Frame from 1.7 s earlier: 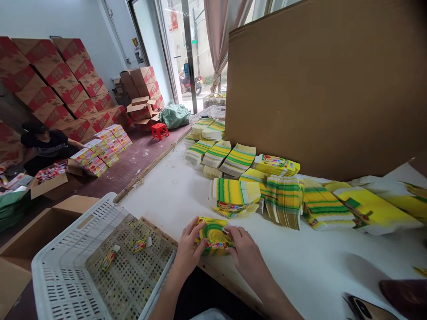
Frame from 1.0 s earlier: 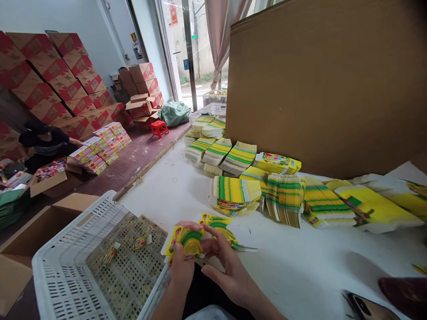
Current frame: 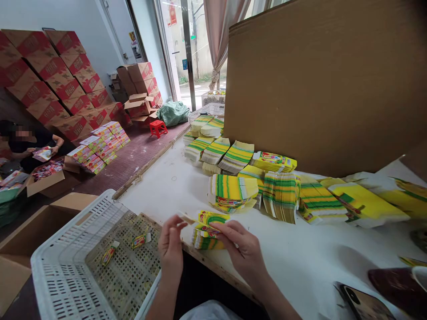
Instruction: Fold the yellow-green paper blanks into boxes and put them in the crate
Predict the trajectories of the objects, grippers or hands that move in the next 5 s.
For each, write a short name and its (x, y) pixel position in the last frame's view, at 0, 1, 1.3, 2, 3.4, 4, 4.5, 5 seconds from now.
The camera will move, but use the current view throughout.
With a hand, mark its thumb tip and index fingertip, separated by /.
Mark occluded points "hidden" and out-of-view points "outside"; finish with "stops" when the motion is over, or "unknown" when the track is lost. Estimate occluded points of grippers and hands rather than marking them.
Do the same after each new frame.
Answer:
yellow-green paper box: (197, 225) (200, 238) (204, 235) (195, 231) (140, 254) stops
yellow-green paper box: (215, 220) (215, 220) (215, 220) (215, 220) (217, 223) (188, 241) (186, 232) (198, 230)
left hand: (172, 229)/(176, 217) (209, 248)/(205, 225) (208, 247)/(201, 225) (194, 241)/(189, 219) (202, 229)/(193, 208) (177, 239)/(194, 228) (171, 236)/(188, 223) unknown
right hand: (219, 232)/(209, 224) (201, 253)/(193, 224) (212, 238)/(202, 238) (211, 244)/(203, 221) (229, 234)/(231, 223) (195, 250)/(203, 241) (207, 262)/(199, 224) (202, 248)/(200, 229)

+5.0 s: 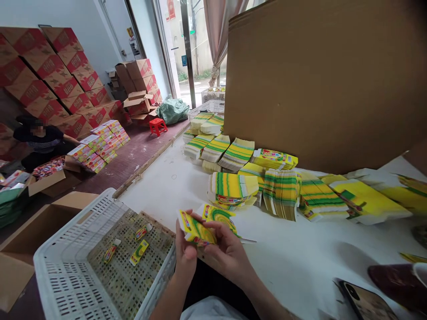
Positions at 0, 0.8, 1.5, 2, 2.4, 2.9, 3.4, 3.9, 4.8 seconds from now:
yellow-green paper box: (197, 228) (207, 229) (216, 244) (203, 233) (205, 237) (130, 240) (146, 272) stops
yellow-green paper box: (219, 215) (219, 215) (219, 215) (219, 215) (219, 215) (219, 215) (217, 221) (217, 223) (196, 228)
right hand: (201, 246)/(200, 227) (215, 234)/(219, 209) (217, 237)/(204, 216) (211, 243)/(198, 224) (211, 246)/(200, 238) (230, 234)/(222, 225) (234, 234)/(224, 223) (229, 237)/(229, 224) (205, 240)/(204, 234)

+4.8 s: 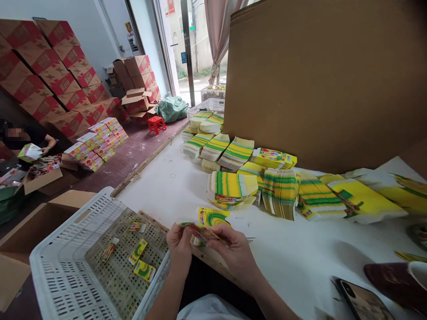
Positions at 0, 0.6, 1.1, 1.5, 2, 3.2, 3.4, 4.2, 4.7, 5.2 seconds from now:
yellow-green paper box: (197, 229) (211, 241) (217, 246) (211, 236) (206, 238) (142, 236) stops
yellow-green paper box: (215, 216) (215, 216) (215, 216) (215, 216) (215, 216) (189, 236) (186, 238) (190, 234) (197, 235) (209, 230)
left hand: (191, 226)/(195, 222) (210, 246)/(200, 219) (216, 256)/(216, 228) (209, 243)/(198, 216) (208, 247)/(204, 227) (182, 225)/(195, 224) (178, 228)/(187, 223) (179, 235)/(206, 224) (193, 233)/(193, 233) (212, 246)/(201, 214)
right hand: (205, 240)/(204, 234) (220, 237)/(226, 208) (219, 233)/(207, 212) (215, 239)/(200, 224) (210, 247)/(201, 235) (203, 248)/(210, 245) (202, 257)/(203, 238) (202, 260)/(202, 217) (211, 241)/(207, 238) (214, 241)/(205, 234)

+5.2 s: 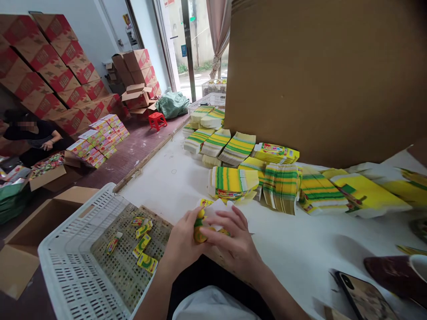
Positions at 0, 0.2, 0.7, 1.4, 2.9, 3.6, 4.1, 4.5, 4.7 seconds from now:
yellow-green paper box: (208, 224) (212, 225) (206, 235) (205, 228) (150, 223) stops
yellow-green paper box: (216, 211) (216, 211) (216, 211) (216, 211) (195, 227) (211, 226) (204, 236) (202, 225) (204, 230)
left hand: (212, 240)/(201, 209) (213, 236)/(203, 212) (212, 238)/(204, 211) (207, 241)/(206, 218) (201, 230)/(198, 224) (216, 242)/(203, 213) (214, 244)/(213, 229) (206, 237)/(199, 217) (207, 243)/(202, 220)
right hand: (214, 234)/(204, 228) (217, 225)/(218, 198) (203, 244)/(198, 214) (208, 239)/(201, 226) (203, 236)/(205, 234) (217, 224)/(218, 197) (200, 249)/(197, 213) (209, 235)/(201, 214) (212, 240)/(203, 230)

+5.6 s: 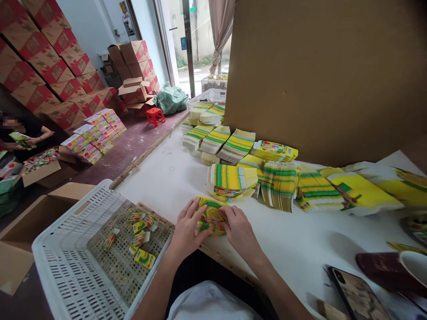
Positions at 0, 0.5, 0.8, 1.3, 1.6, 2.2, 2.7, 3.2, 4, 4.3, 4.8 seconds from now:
yellow-green paper box: (211, 214) (211, 213) (210, 211) (191, 224) (197, 221) (210, 232) (204, 228) (201, 230) (175, 219) (142, 231) (142, 231)
left hand: (207, 231)/(206, 207) (206, 233)/(208, 213) (200, 227)/(181, 199) (186, 232)/(191, 214) (187, 216)/(190, 216) (213, 246)/(206, 216) (212, 242)/(211, 221) (205, 240)/(200, 220) (176, 227)/(170, 213) (179, 226)/(172, 209) (204, 224)/(199, 204)
right hand: (225, 220)/(218, 212) (224, 220)/(218, 213) (215, 222)/(223, 212) (195, 242)/(198, 223) (205, 228)/(209, 232) (210, 227)/(206, 203) (198, 241)/(197, 208) (211, 237)/(200, 228) (210, 222)/(212, 200) (222, 220)/(218, 212) (223, 222)/(218, 215)

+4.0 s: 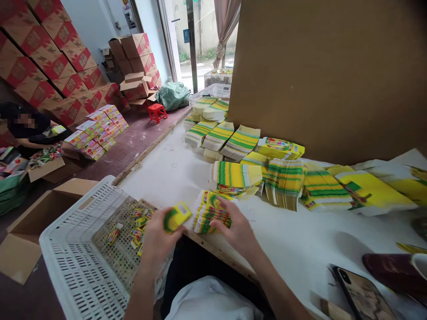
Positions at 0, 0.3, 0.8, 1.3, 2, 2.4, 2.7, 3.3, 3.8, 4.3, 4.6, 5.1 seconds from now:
yellow-green paper box: (177, 217) (143, 229) stops
yellow-green paper box: (215, 208) (215, 208) (213, 212) (217, 204) (193, 232) (196, 226) (192, 216) (200, 213) (203, 228) (211, 226) (211, 218) (206, 218)
left hand: (177, 224)/(172, 210) (180, 223)/(174, 206) (206, 221)/(200, 201) (203, 217)/(189, 199) (197, 233)/(204, 216) (197, 220)/(204, 214) (186, 213)/(199, 206) (192, 214)/(195, 210) (214, 235)/(197, 199) (219, 237)/(209, 210) (215, 235)/(215, 212) (207, 230)/(203, 210)
right hand: (211, 219)/(214, 198) (223, 217)/(220, 209) (225, 219)/(220, 213) (221, 214)/(229, 209) (200, 228)/(206, 226) (207, 228)/(210, 227) (202, 232)/(207, 217) (204, 227)/(205, 218) (216, 226)/(203, 224) (211, 216)/(205, 201) (215, 214)/(205, 201) (216, 220)/(207, 208)

